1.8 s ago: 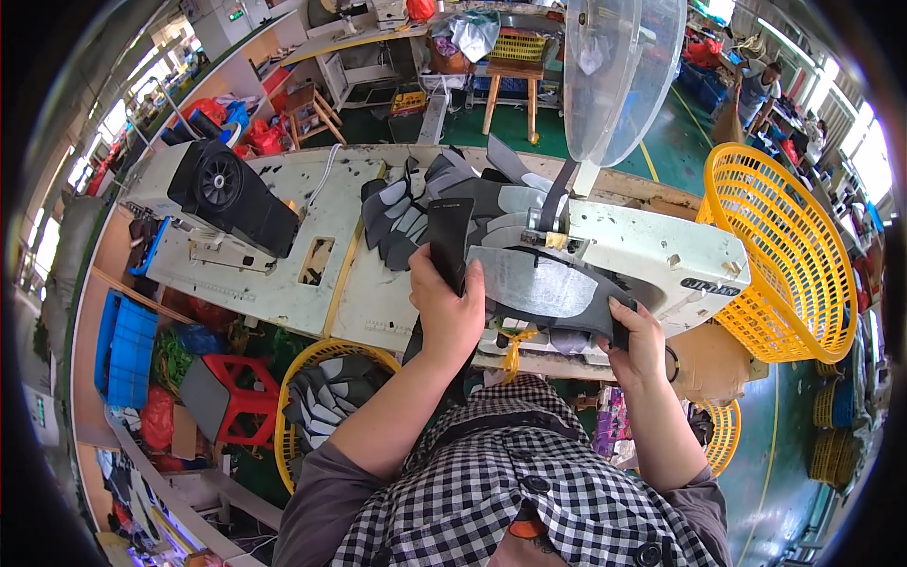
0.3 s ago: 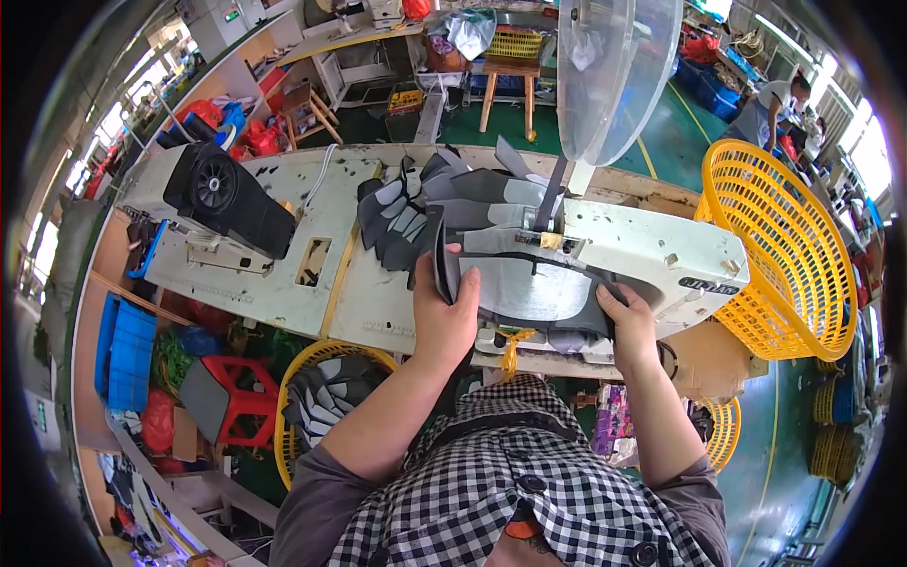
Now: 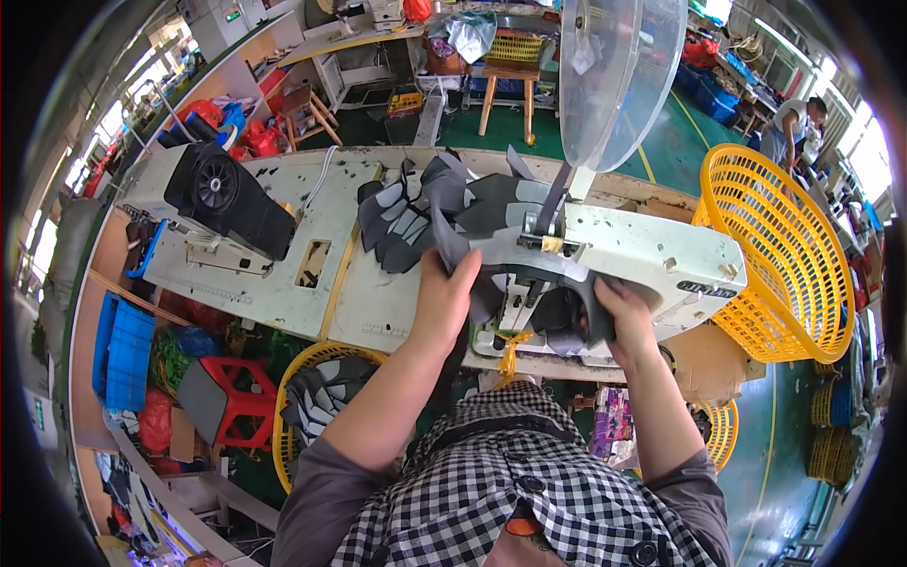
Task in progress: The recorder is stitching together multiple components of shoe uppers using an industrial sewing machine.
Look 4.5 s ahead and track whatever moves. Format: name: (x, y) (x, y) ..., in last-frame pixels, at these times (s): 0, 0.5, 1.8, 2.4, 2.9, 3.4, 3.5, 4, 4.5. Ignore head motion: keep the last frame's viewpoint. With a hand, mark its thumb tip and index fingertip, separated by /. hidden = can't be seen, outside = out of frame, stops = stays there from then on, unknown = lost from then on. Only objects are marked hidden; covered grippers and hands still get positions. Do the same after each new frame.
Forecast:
chain of taped grey shoe uppers: (489, 203) (489, 203) (489, 203) (531, 216) (528, 197) (457, 224) (450, 232) (450, 217) (450, 217)
grey and white shoe upper: hidden (476, 304) (515, 252) stops
left hand: (476, 255)/(457, 243) (446, 285)/(448, 245) (487, 331)/(475, 322) (509, 265)/(506, 257) (495, 255)/(485, 247) (426, 274)/(412, 265) (419, 289)/(403, 278) (316, 428)/(310, 423) (369, 447)/(372, 448)
right hand: (604, 288)/(590, 291) (559, 379)/(567, 348) (552, 368)/(547, 358) (589, 283)/(595, 272) (630, 316)/(634, 306) (568, 291)/(570, 279) (560, 290)/(562, 279) (575, 327)/(578, 306) (568, 381)/(561, 377)

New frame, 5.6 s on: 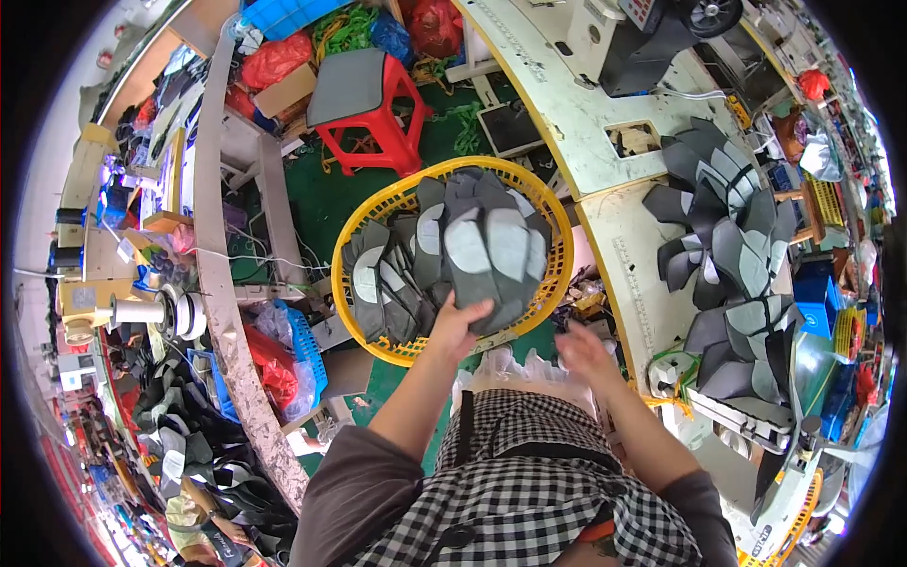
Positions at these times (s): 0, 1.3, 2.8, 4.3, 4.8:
stack of grey shoe uppers: (489, 258) (692, 388) (723, 422) (752, 330) (741, 415)
left hand: (491, 303)/(479, 284) (686, 465)/(728, 377) (732, 441)/(783, 412) (776, 368)/(787, 319) (746, 443)/(798, 400)
right hand: (569, 354)/(571, 332) (653, 481)/(714, 404) (645, 458)/(675, 435) (767, 456)/(761, 443) (643, 456)/(690, 422)

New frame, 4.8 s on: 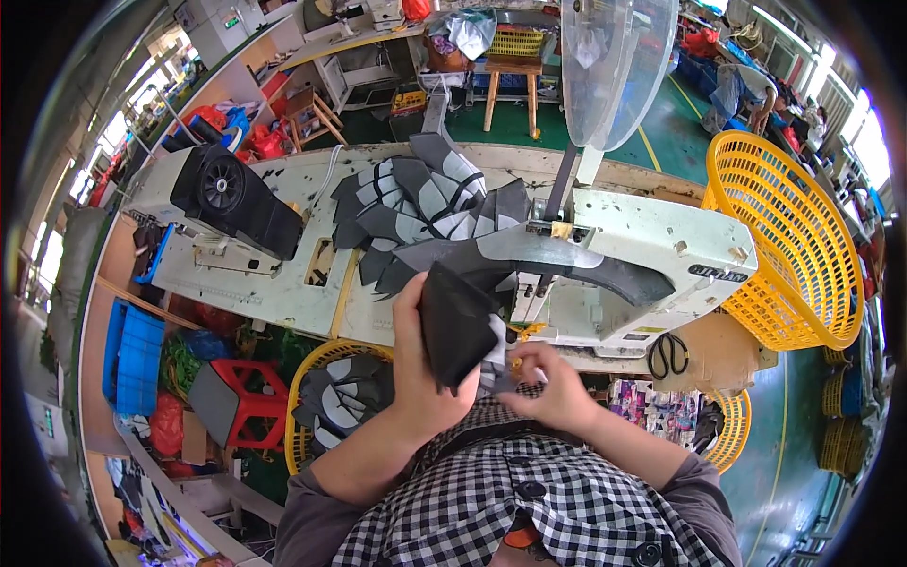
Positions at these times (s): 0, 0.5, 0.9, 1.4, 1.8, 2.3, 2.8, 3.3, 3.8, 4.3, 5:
stack of grey shoe uppers: (456, 329) (451, 333) (445, 302) (450, 319) (402, 343) (455, 246) (444, 252) (506, 340) (459, 240) (427, 316) (438, 256)
grey and white shoe upper: hidden (499, 371) (534, 329) (538, 339) (489, 363) (542, 283) (534, 252) (537, 250) hidden hidden hidden
grey and white shoe upper: hidden hidden hidden hidden hidden hidden hidden hidden (544, 279) (535, 252) hidden
left hand: (467, 341)/(434, 273) (464, 349)/(452, 283) (454, 315)/(430, 252) (444, 339)/(438, 262) (445, 360)/(428, 267) (471, 275)/(439, 228) (474, 253)/(437, 225) (485, 355)/(463, 272) (488, 267)/(445, 224) (463, 305)/(438, 275) (482, 270)/(450, 224)
right hand: (498, 413)/(513, 347) (507, 419)/(528, 362) (600, 352)/(614, 339) (603, 362)/(605, 343) (553, 392)/(557, 378) (621, 280)/(617, 275) (614, 263)/(603, 261) (533, 419)/(539, 359) (616, 271)/(605, 273) (569, 382)/(541, 337) (608, 295)/(607, 285)

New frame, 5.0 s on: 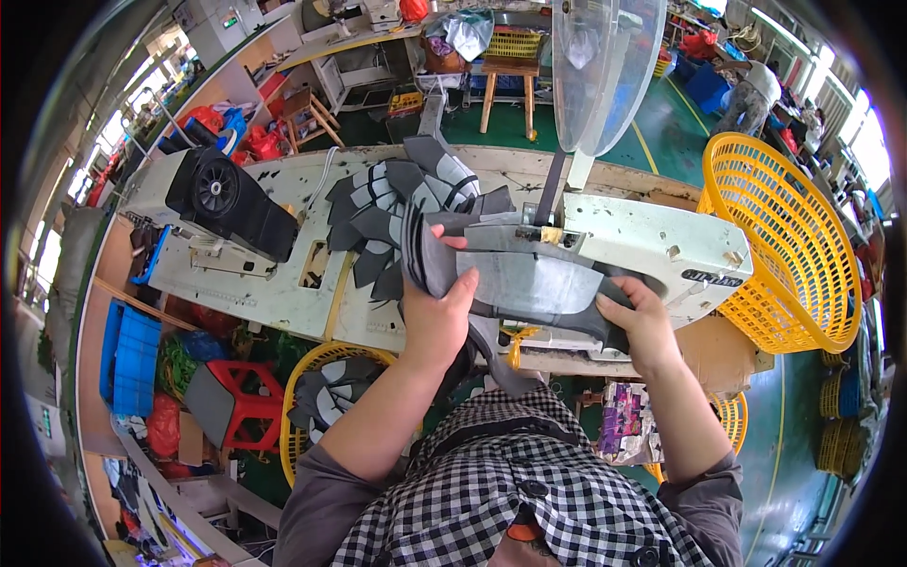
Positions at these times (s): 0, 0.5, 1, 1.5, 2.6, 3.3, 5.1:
stack of grey shoe uppers: (428, 262) (433, 259) (522, 354) (431, 259) (419, 301) (447, 247) hidden
grey and white shoe upper: (530, 285) (522, 263) (525, 260) hidden hidden hidden hidden
grey and white shoe upper: hidden hidden hidden (530, 284) (526, 251) hidden hidden
grey and white shoe upper: hidden hidden hidden hidden (530, 323) (534, 267) hidden
left hand: (472, 275)/(439, 229) (467, 265)/(433, 238) (497, 385)/(495, 298) (484, 271)/(453, 240) (479, 303)/(449, 255) (487, 246)/(456, 229) (491, 368)/(493, 361)
right hand: (599, 300)/(598, 290) (588, 293)/(578, 281) (526, 415)/(537, 357) (602, 283)/(594, 283) (591, 365)/(596, 341) (595, 261)/(591, 256) (615, 321)/(601, 318)

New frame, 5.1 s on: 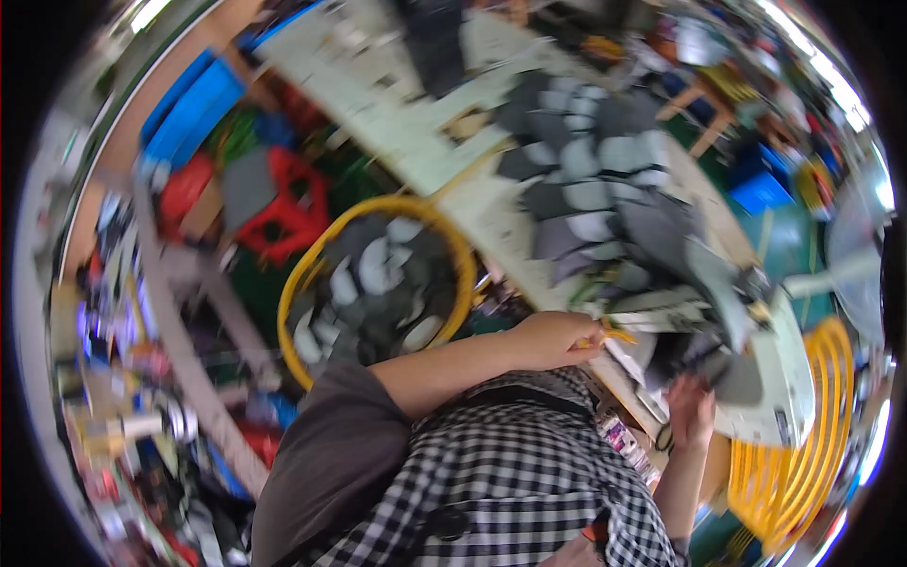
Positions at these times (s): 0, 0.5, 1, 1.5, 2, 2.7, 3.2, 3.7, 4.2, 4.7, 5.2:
stack of grey shoe uppers: hidden (367, 283) (368, 272) (374, 271) (372, 273) (459, 326) (569, 289) (569, 239) (586, 234) (589, 286) (618, 312)
grey and white shoe upper: hidden hidden hidden hidden hidden hidden hidden (695, 335) (691, 310) (706, 300) (706, 300)
left hand: (584, 349)/(585, 342) (384, 344)/(382, 348) (398, 279)/(358, 298) (413, 283)/(376, 299) (387, 297)/(381, 277) (453, 420)/(474, 292) (574, 310)/(580, 252) (594, 260)/(599, 214) (613, 266)/(592, 229) (607, 296)/(597, 228) (608, 341)/(651, 258)
right hand: (697, 385)/(685, 372) (622, 407)/(620, 403) (642, 428)/(638, 422) (631, 431)/(630, 425) (546, 383)/(546, 373) (502, 379)/(487, 278) (568, 406)/(612, 349) (688, 398)/(693, 381) (723, 338)/(711, 328) (669, 416)/(652, 368) (641, 451)/(662, 424)

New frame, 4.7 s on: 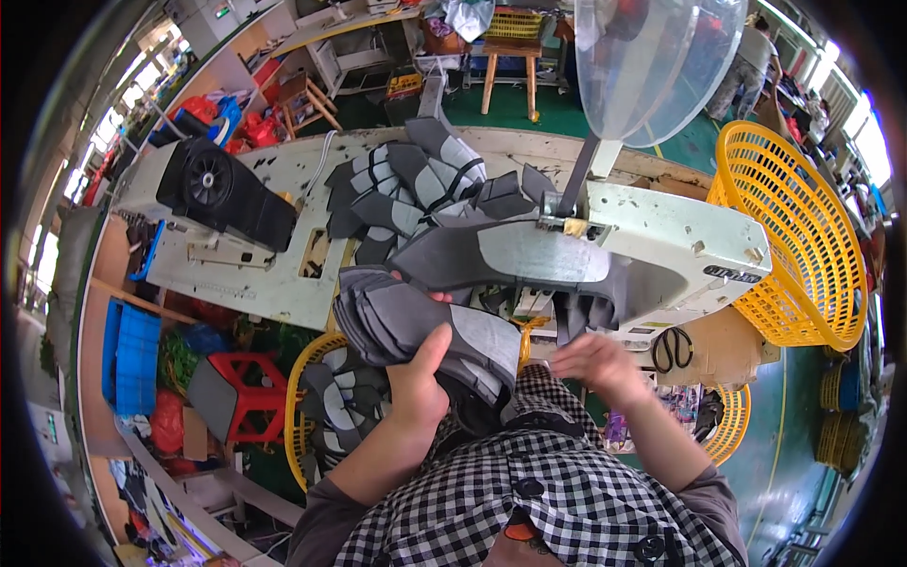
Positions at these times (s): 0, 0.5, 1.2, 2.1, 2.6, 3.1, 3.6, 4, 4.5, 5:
stack of grey shoe uppers: (418, 333) (417, 348) (415, 279) (430, 335) (423, 256) (432, 255) (455, 324) (428, 252) stops
grey and white shoe upper: hidden (535, 376) (545, 283) (542, 250) hidden hidden hidden hidden hidden hidden
grey and white shoe upper: hidden hidden hidden hidden (542, 282) (539, 253) (551, 248) hidden hidden hidden
grey and white shoe upper: hidden hidden hidden hidden hidden hidden (524, 374) (546, 277) (540, 276) (536, 252)
left hand: (444, 327)/(411, 278) (457, 366)/(425, 285) (457, 289)/(416, 241) (482, 363)/(440, 277) (460, 270)/(416, 230) (465, 256)/(428, 230) (467, 341)/(447, 254) (471, 260)/(436, 231) (477, 262)/(444, 230) (463, 257)/(432, 230)
right hand: (601, 370)/(567, 336) (597, 417)/(607, 378) (626, 284)/(623, 276) (508, 427)/(541, 354) (615, 287)/(611, 285) (616, 284)/(606, 268) (552, 401)/(561, 363) (631, 274)/(627, 264) (612, 276)/(604, 270) (631, 270)/(621, 254)

